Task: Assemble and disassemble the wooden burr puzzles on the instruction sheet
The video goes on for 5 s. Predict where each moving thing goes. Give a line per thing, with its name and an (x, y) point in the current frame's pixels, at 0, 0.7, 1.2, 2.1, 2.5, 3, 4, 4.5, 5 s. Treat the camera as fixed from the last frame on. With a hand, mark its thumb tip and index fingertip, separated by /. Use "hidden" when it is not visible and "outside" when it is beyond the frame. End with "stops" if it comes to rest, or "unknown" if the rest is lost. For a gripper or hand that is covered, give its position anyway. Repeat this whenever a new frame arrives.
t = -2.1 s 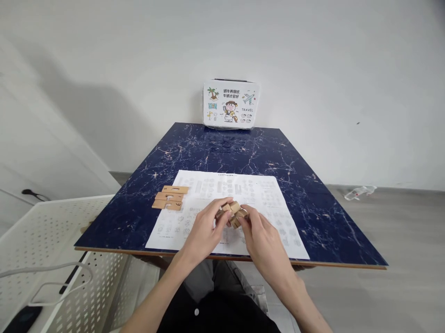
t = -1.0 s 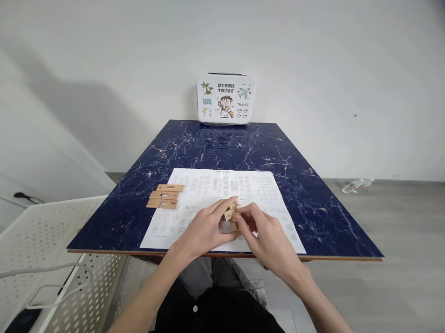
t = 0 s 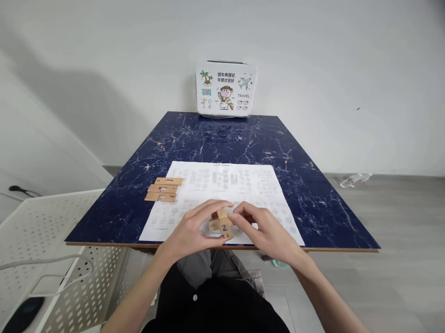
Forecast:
light wooden burr puzzle: (222, 224) (265, 170) (268, 172) stops
slotted brown wooden slat: (169, 181) (169, 181) (169, 181) (172, 184) (214, 193) (220, 197) (213, 191) (213, 191) (218, 193)
slotted brown wooden slat: (162, 189) (162, 189) (162, 189) (170, 193) (213, 203) (220, 208) (215, 213) stops
slotted brown wooden slat: (160, 197) (160, 197) (160, 197) (167, 202) (210, 211) (218, 217) (230, 220) (222, 200) (223, 199)
left hand: (226, 233)/(232, 205) (194, 212)/(193, 205) (190, 211)/(190, 208) (168, 204)/(170, 185) (210, 213)/(214, 191) (211, 203)/(213, 192) (204, 196)/(206, 200) (206, 201)/(208, 198) (212, 204)/(211, 203)
right hand: (231, 213)/(235, 226) (270, 167)/(274, 177) (257, 191)/(257, 195) (243, 207)/(241, 213) (243, 208)/(241, 213) (247, 208)/(246, 212) (237, 226)/(236, 226) (233, 205)/(233, 223) (232, 200)/(233, 219)

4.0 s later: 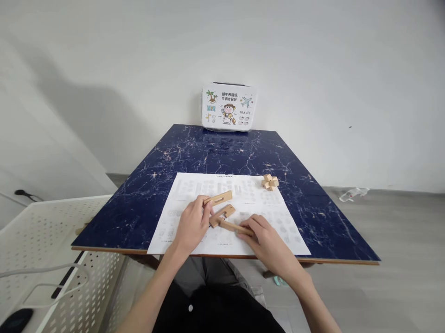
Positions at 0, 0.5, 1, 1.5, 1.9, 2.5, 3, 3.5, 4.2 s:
slotted brown wooden slat: (219, 198) (219, 197) (223, 200) (225, 204) (225, 206) (231, 211) (216, 234) (205, 210) (209, 210)
slotted brown wooden slat: (222, 215) (222, 215) (222, 215) (222, 215) (222, 215) (222, 215) (222, 215) (223, 217) (242, 216)
slotted brown wooden slat: (234, 228) (228, 206) (229, 206) (224, 201) (222, 203) (227, 208) (217, 237) (208, 225) (209, 224)
left hand: (210, 203)/(212, 207) (213, 207)/(214, 205) (218, 211)/(217, 210) (218, 215)/(217, 214) (219, 215)/(217, 217) (225, 223)/(222, 216) (211, 226)/(220, 227) (199, 200)/(206, 214) (203, 201)/(209, 217)
right hand: (241, 233)/(241, 234) (239, 211)/(238, 230) (237, 207)/(238, 225) (231, 209)/(227, 223) (230, 214)/(224, 222) (237, 215)/(235, 233) (217, 226)/(227, 252) (229, 221)/(228, 213) (244, 204)/(238, 217)

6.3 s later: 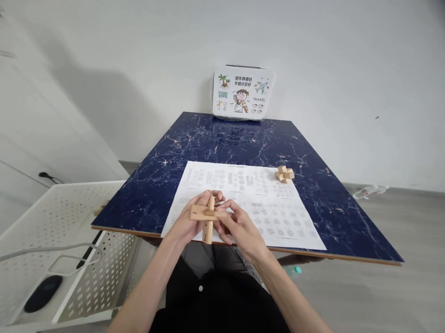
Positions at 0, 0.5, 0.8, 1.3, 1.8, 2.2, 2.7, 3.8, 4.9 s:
brown wooden cross puzzle: (208, 216) (212, 226) (256, 218) (307, 187) stops
left hand: (210, 193)/(218, 203) (218, 198)/(220, 213) (201, 190)/(204, 194) (187, 192)/(186, 199) (186, 191)/(183, 199) (185, 192)/(181, 201) stops
right hand: (216, 208)/(221, 214) (220, 220)/(222, 225) (266, 213)/(262, 217) (297, 200)/(298, 198) (272, 207)/(269, 216) stops

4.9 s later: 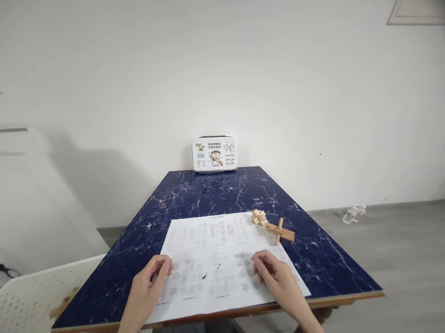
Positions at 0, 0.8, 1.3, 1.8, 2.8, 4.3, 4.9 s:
light wooden burr puzzle: (259, 217) (259, 217) (259, 217) (259, 217) (259, 217) (261, 217) (227, 251)
left hand: (171, 261)/(170, 270) (170, 261)/(170, 266) (171, 262)/(171, 266) (171, 262)/(171, 266) (172, 262)/(172, 265) (172, 261)/(173, 265) (198, 261)/(196, 256)
right hand: (255, 258)/(255, 269) (255, 258)/(255, 269) (256, 258)/(255, 269) (256, 259)/(255, 269) (257, 259)/(256, 268) (250, 227)/(252, 215) (238, 250)/(236, 255)

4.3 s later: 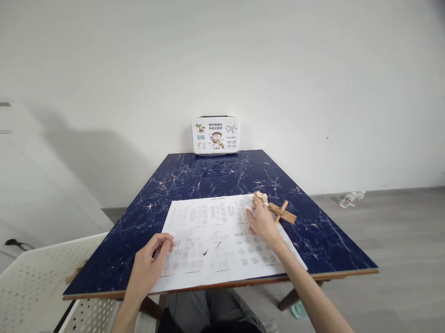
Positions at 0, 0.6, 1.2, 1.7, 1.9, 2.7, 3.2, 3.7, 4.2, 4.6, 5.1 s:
light wooden burr puzzle: (261, 199) (226, 231) (228, 237) (230, 234) (234, 234) (255, 235) (266, 247) (254, 232) (252, 231) (251, 228) (246, 238)
light wooden puzzle bar: hidden hidden hidden hidden hidden hidden hidden hidden hidden (196, 229) (177, 211)
left hand: (170, 240)/(171, 243) (196, 240)/(195, 235) (228, 245)/(225, 227) (228, 248)/(219, 223) (230, 251)/(221, 226) (247, 253)/(234, 219) (258, 278)/(246, 226) (262, 267)/(240, 218) (250, 247)/(240, 218) (202, 233)/(191, 220) (249, 260)/(247, 220)
right hand: (249, 209)/(251, 197) (236, 230)/(235, 235) (236, 242)/(232, 237) (233, 247)/(229, 242) (234, 248)/(242, 256) (254, 247)/(252, 262) (262, 258)/(253, 268) (258, 242)/(248, 243) (257, 241)/(254, 252) (255, 235)/(249, 244) (249, 240)/(247, 255)

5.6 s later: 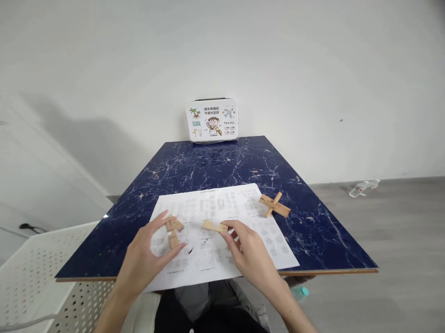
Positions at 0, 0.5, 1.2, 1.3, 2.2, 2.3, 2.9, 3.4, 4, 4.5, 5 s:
light notched wooden block: (172, 234) (165, 232) (173, 216) (167, 214) (153, 208) stops
light notched wooden block: (215, 227) (184, 224) hidden hidden (165, 199) stops
brown wooden cross puzzle: (275, 205) (275, 205) (275, 205) (275, 205) (275, 205) (275, 205) (275, 205) (272, 205) (256, 213) (237, 228) (224, 239)
left hand: (183, 241)/(170, 214) (178, 236)/(161, 214) (181, 217)/(180, 204) (176, 213)/(175, 202) (175, 246)/(178, 225) (175, 247)/(177, 225) (174, 246)/(177, 225) (174, 243)/(176, 223) (174, 241)/(176, 223) (190, 242)/(190, 219) (231, 267)/(227, 217)
right hand: (224, 234)/(220, 229) (195, 237)/(189, 221) (207, 249)/(201, 242) (207, 248)/(202, 241) (204, 241)/(199, 237) (205, 242)/(200, 238) (256, 226)/(256, 216) (268, 220)/(272, 201) (262, 220)/(262, 228) (245, 230)/(249, 239) (236, 237)/(238, 240)

